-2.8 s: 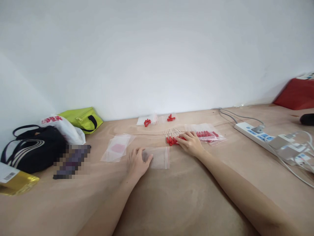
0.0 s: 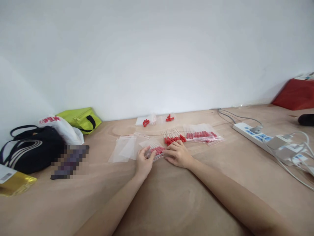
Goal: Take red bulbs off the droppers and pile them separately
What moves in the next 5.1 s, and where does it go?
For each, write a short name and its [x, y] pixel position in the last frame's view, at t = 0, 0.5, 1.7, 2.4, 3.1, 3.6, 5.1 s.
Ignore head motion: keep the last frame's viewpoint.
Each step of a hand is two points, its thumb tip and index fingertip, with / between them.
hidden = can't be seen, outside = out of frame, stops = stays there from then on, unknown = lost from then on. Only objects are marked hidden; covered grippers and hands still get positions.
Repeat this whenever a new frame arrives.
clear zip bag for droppers: [153, 148] [154, 149] [156, 148] [152, 148] [152, 152] [153, 152] [171, 164]
bunch of red-bulb droppers: hidden hidden hidden hidden hidden [151, 149] [166, 162]
bunch of red-bulb droppers: hidden hidden hidden hidden hidden [150, 157] [169, 169]
left hand: [155, 151]/[151, 147] [159, 160]/[159, 155] [156, 158]/[157, 159] [158, 158]/[161, 158] [152, 153]/[154, 154] [144, 144]/[144, 148] [158, 166]/[162, 164]
right hand: [166, 158]/[163, 153] [165, 153]/[164, 154] [164, 155]/[164, 156] [163, 155]/[162, 157] [158, 164]/[158, 162] [165, 157]/[165, 140] [179, 152]/[175, 153]

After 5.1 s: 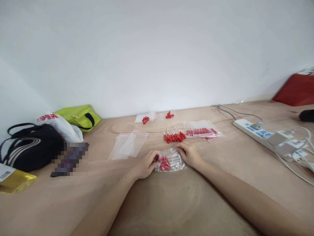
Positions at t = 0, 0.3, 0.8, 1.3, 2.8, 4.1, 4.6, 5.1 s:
clear zip bag for droppers: [171, 161] [172, 159] [175, 159] [179, 158] [178, 159] [176, 160] stops
bunch of red-bulb droppers: [165, 159] [160, 158] [153, 157] [149, 157] [166, 138] stops
bunch of red-bulb droppers: [169, 166] [169, 165] [175, 164] [175, 164] [175, 164] [167, 166] [152, 161] [141, 166]
left hand: [158, 163]/[161, 160] [156, 162]/[159, 159] [149, 162]/[154, 157] [149, 163]/[148, 162] [160, 162]/[161, 162] [166, 172]/[164, 168] [151, 164]/[152, 159] [143, 169]/[141, 169]
right hand: [178, 148]/[174, 150] [179, 148]/[176, 149] [184, 148]/[180, 148] [187, 148]/[184, 150] [185, 149]/[182, 150] [181, 149]/[178, 150] stops

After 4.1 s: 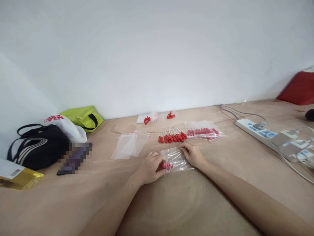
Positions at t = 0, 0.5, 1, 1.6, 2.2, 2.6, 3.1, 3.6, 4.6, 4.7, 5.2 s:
clear zip bag for droppers: [177, 159] [174, 160] [175, 161] [175, 161] [174, 165] [163, 157] [128, 145] [126, 150] stops
bunch of red-bulb droppers: [168, 166] [154, 160] [143, 165] [157, 137] stops
clear zip bag for droppers: hidden hidden hidden hidden hidden [207, 131] [204, 129] [207, 132] [169, 165] stops
left hand: [167, 171]/[165, 168] [153, 163]/[153, 159] [144, 169]/[142, 168] [162, 136]/[157, 139] [165, 161]/[157, 148] [150, 151]/[145, 144] [130, 139]/[129, 134] [152, 157]/[152, 152] [162, 174]/[167, 161] [163, 173]/[167, 160] [171, 156]/[178, 156]
right hand: [182, 148]/[179, 150] [183, 149]/[180, 150] [183, 149]/[179, 150] [183, 149]/[179, 151] [183, 149]/[180, 150] [181, 150]/[180, 152] [203, 130]/[212, 127] [211, 124]/[215, 129] [176, 164]/[173, 153] [174, 164]/[174, 152] [171, 163]/[176, 150]

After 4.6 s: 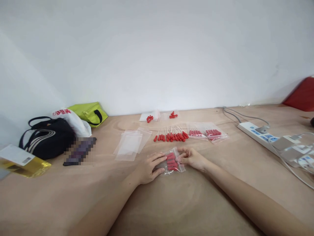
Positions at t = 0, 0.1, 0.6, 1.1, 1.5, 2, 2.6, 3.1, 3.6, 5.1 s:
bunch of red-bulb droppers: hidden hidden hidden hidden hidden hidden hidden hidden [170, 157] [181, 153]
left hand: [163, 170]/[167, 159] [163, 169]/[168, 157] [172, 153]/[179, 154] [171, 152]/[173, 154] [169, 151]/[172, 155] [173, 158]/[172, 159] [165, 158]/[170, 150] [162, 162]/[166, 153] [162, 162]/[166, 153] [158, 160]/[162, 154]
right hand: [176, 161]/[174, 151] [174, 161]/[175, 150] [172, 160]/[177, 149] [177, 155]/[175, 150] [176, 157]/[174, 158] [173, 161]/[171, 162] [179, 161]/[177, 162] [176, 162]/[171, 153] [172, 164]/[172, 154] [184, 160]/[180, 155]

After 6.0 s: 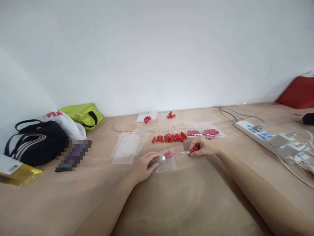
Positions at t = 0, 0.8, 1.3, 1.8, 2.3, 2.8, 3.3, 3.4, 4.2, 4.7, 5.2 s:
bunch of red-bulb droppers: [190, 151] [169, 152] [157, 137] [156, 136] [156, 137] [156, 137] [156, 137] [156, 137] [156, 137] [156, 137] hidden
small bunch of red-bulb droppers: [166, 156] [166, 156] [166, 156] [166, 156] [166, 156] [166, 156] [167, 159] [168, 160] [199, 139] [160, 154] [153, 135]
left hand: [157, 163]/[161, 156] [167, 145]/[168, 147] [163, 125]/[163, 127] [159, 123]/[159, 124] [163, 130]/[158, 129] [162, 165]/[164, 155] [164, 172]/[165, 154] [164, 173]/[165, 154] [165, 177]/[169, 164] [161, 149]/[161, 151] [161, 132]/[158, 132]
right hand: [191, 157]/[191, 154] [170, 149]/[174, 153] [174, 149]/[177, 154] [174, 152]/[177, 156] [174, 153]/[176, 156] [172, 159]/[170, 155] [171, 166]/[172, 158] [172, 165]/[174, 159] [203, 142]/[201, 138] [174, 167]/[167, 162] [185, 158]/[179, 156]

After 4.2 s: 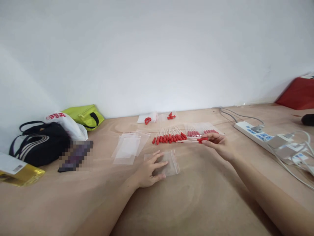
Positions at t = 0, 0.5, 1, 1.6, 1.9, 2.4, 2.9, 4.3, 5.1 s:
clear zip bag for droppers: [163, 164] [163, 165] [163, 165] [163, 165] [163, 165] [163, 165] [163, 170] [125, 149] [125, 149]
small bunch of red-bulb droppers: [198, 140] [161, 155] [154, 136] [152, 139] [154, 139] [157, 140] stops
clear zip bag for droppers: [210, 130] [210, 130] [210, 130] [210, 130] [210, 130] [210, 130] [210, 130] [212, 130] [165, 169]
left hand: [166, 177]/[169, 164] [161, 150]/[162, 151] [162, 133]/[158, 133] [157, 137]/[154, 137] [158, 138]/[155, 138] [160, 149]/[161, 150] [162, 159]/[159, 160] [152, 161]/[153, 158] [155, 161]/[158, 157]
right hand: [203, 143]/[201, 139] [174, 167]/[167, 163] [185, 159]/[179, 157] [185, 158]/[179, 157] [184, 159]/[179, 158] [180, 165]/[174, 156] [178, 170]/[173, 165] [225, 130]/[222, 128] [172, 160]/[173, 153]

